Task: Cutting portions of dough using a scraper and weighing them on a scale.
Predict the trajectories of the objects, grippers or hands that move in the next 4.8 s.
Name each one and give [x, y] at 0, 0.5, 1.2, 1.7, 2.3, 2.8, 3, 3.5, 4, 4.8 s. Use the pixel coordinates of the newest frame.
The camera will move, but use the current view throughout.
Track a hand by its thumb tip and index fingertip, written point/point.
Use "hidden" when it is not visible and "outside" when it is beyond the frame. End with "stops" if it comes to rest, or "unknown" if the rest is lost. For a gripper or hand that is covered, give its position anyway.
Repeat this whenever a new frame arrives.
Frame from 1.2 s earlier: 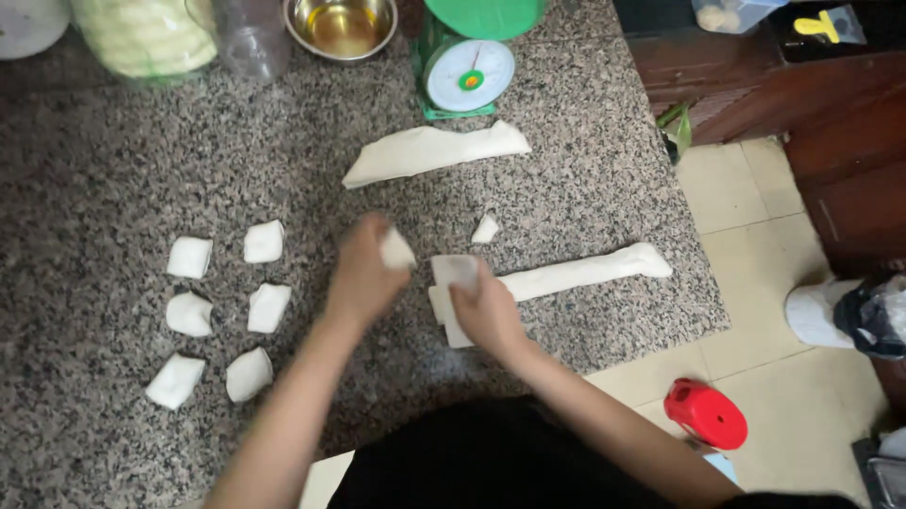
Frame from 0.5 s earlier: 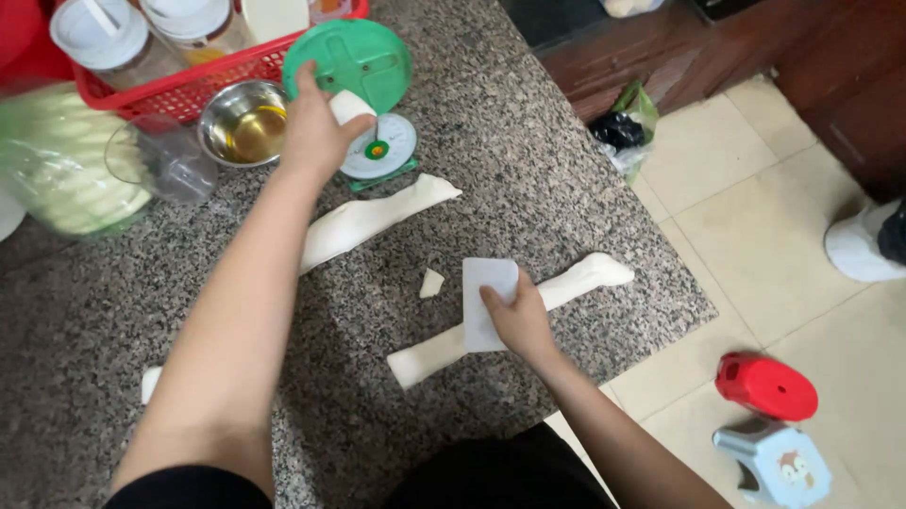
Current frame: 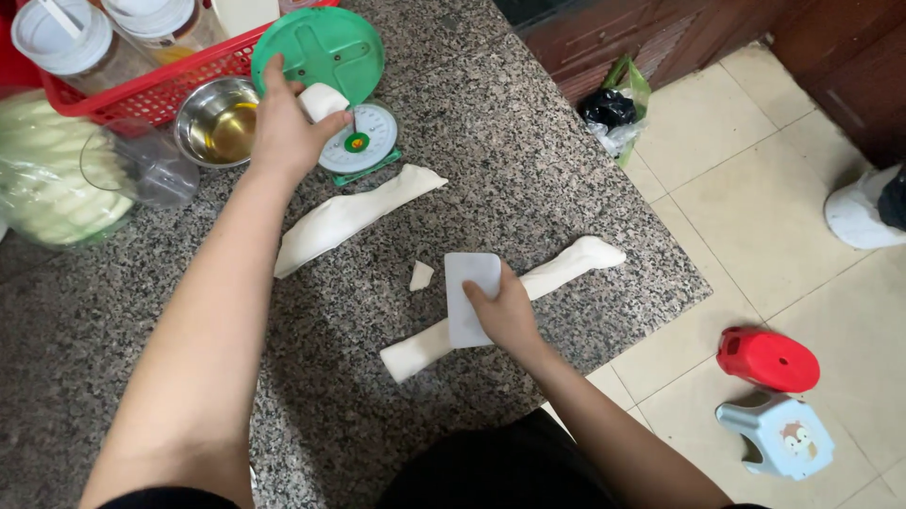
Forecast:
white plastic dough scraper: [471, 298] [462, 307] [394, 364] [417, 360] [398, 346] [416, 339] [460, 311] [525, 285] [516, 289] [431, 323]
square white dough portion: [323, 103] [342, 287] outside outside stops
square white dough portion: hidden hidden hidden hidden hidden [355, 335] [304, 203] [317, 95] [322, 94] outside
left hand: [346, 120]/[275, 57] [365, 297]/[334, 276] outside [399, 396]/[377, 349] [419, 378]/[400, 342] [367, 354]/[341, 321] [326, 222]/[276, 176] [328, 111]/[265, 47] [336, 111]/[269, 41] outside
right hand: [470, 287]/[482, 267] [452, 298]/[470, 285] [374, 364]/[394, 336] [400, 358]/[419, 323] [397, 353]/[397, 321] [404, 335]/[422, 298] [444, 302]/[467, 275] [522, 274]/[536, 250] [514, 278]/[525, 256] [421, 316]/[432, 285]

